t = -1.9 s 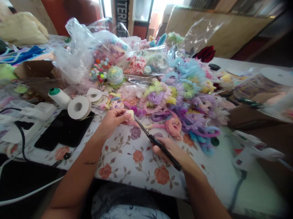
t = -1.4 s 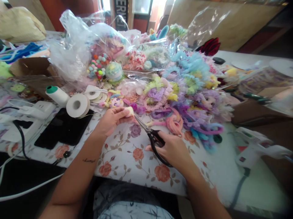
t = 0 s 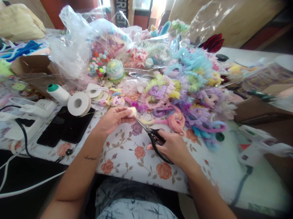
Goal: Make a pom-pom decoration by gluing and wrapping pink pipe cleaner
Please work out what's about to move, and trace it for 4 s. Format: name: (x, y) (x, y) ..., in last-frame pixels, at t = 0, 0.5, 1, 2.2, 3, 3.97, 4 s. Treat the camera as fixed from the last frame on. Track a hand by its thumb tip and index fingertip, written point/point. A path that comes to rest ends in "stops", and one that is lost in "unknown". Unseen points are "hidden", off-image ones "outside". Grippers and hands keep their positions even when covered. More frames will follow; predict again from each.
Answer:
black-handled scissors: (153, 135) (155, 136) (156, 137) (156, 136) (156, 136) (166, 147) (166, 148)
yellow pom-pom with pink pipe cleaner: (132, 113) (132, 114) (133, 114) (133, 114) (133, 114) (135, 129) (135, 129)
left hand: (133, 110)/(135, 111) (134, 112)/(134, 113) (134, 112)/(134, 114) (134, 112)/(134, 114) (133, 112)/(134, 114) (140, 127)/(134, 135) (140, 128)/(133, 136)

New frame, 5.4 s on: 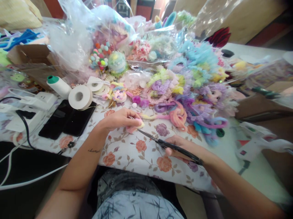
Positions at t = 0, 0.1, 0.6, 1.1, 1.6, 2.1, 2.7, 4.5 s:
black-handled scissors: (163, 144) (163, 144) (164, 143) (165, 143) (165, 143) (169, 133) (188, 139) (188, 139)
yellow pom-pom with pink pipe cleaner: (138, 125) (138, 125) (138, 124) (138, 123) (139, 122) (138, 110) (144, 117) hidden
left hand: (143, 124)/(140, 128) (143, 124)/(140, 128) (143, 123)/(139, 128) (143, 122)/(138, 129) (143, 120)/(139, 127) (138, 106)/(138, 109) (148, 115)/(145, 116) unknown
right hand: (161, 152)/(174, 157) (160, 152)/(174, 156) (161, 152)/(174, 155) (164, 153)/(175, 155) (163, 152)/(175, 155) (173, 137)/(173, 133) (147, 119)/(147, 122) (95, 80)/(100, 87)

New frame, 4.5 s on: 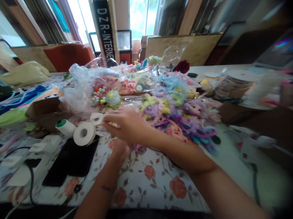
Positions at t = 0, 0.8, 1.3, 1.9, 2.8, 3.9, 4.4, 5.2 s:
right hand: (101, 122)/(104, 125) (152, 142)/(152, 141) (156, 140)/(154, 143) (155, 141)/(154, 143) (154, 142)/(151, 143) (153, 144)/(148, 142) (152, 146)/(147, 142) (155, 138)/(154, 141)

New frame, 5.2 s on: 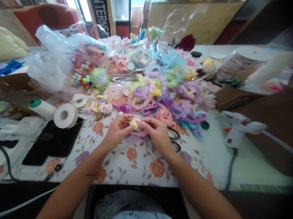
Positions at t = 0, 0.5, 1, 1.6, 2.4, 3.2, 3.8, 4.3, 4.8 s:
yellow pom-pom with pink pipe cleaner: (135, 125) (137, 127) (138, 130) (139, 130) (139, 130) (138, 129) (138, 132) (138, 131) (136, 127)
left hand: (137, 126)/(134, 118) (136, 129)/(137, 117) (138, 134)/(140, 120) (138, 132)/(142, 126) (139, 132)/(140, 126) (139, 131)/(141, 124) (138, 134)/(141, 126) (140, 133)/(141, 126) (138, 128)/(139, 122)
right hand: (139, 121)/(139, 124) (145, 121)/(144, 124) (142, 126)/(140, 126) (143, 124)/(145, 128) (142, 126)/(141, 129) (143, 126)/(142, 129) (143, 128)/(144, 131) (142, 128)/(142, 130) (142, 126)/(138, 126)

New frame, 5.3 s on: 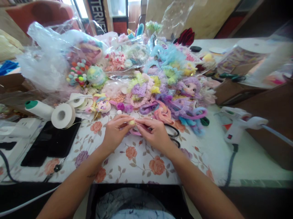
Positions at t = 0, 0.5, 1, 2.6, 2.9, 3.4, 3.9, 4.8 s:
white hot glue gun: (241, 122) (241, 122) (241, 122) (241, 122) (242, 119) (189, 127) (164, 140) (168, 141)
left hand: (135, 124)/(135, 119) (134, 123)/(134, 119) (134, 124)/(130, 118) (135, 127)/(132, 117) (134, 128)/(132, 116) (132, 124)/(129, 117) stops
right hand: (138, 125)/(132, 122) (136, 127)/(130, 122) (134, 132)/(126, 122) (241, 142)/(266, 142) (224, 128)/(236, 136) (170, 140)/(165, 130) (151, 148)/(148, 147) (153, 145)/(150, 146)

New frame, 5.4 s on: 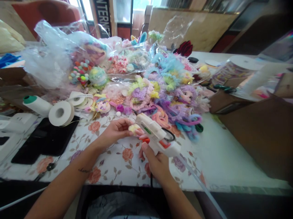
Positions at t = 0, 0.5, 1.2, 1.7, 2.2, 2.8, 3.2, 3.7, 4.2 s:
yellow pom-pom with pink pipe cleaner: (135, 129) (132, 130) (131, 125) (128, 123) (128, 123) (128, 122) (127, 122) stops
white hot glue gun: (157, 136) (149, 136) (167, 142) (156, 144) stops
left hand: (135, 133)/(134, 126) (136, 134)/(133, 129) (131, 130)/(129, 121) (130, 127)/(128, 118) (130, 127)/(127, 119) (130, 126)/(127, 119) (130, 126)/(127, 118) stops
right hand: (142, 141)/(138, 137) (138, 143)/(135, 142) (151, 144)/(144, 144) (143, 149)/(139, 154) (143, 149)/(142, 157) (144, 148)/(142, 157) (143, 149)/(141, 158) (143, 149)/(142, 163) (143, 149)/(141, 158)

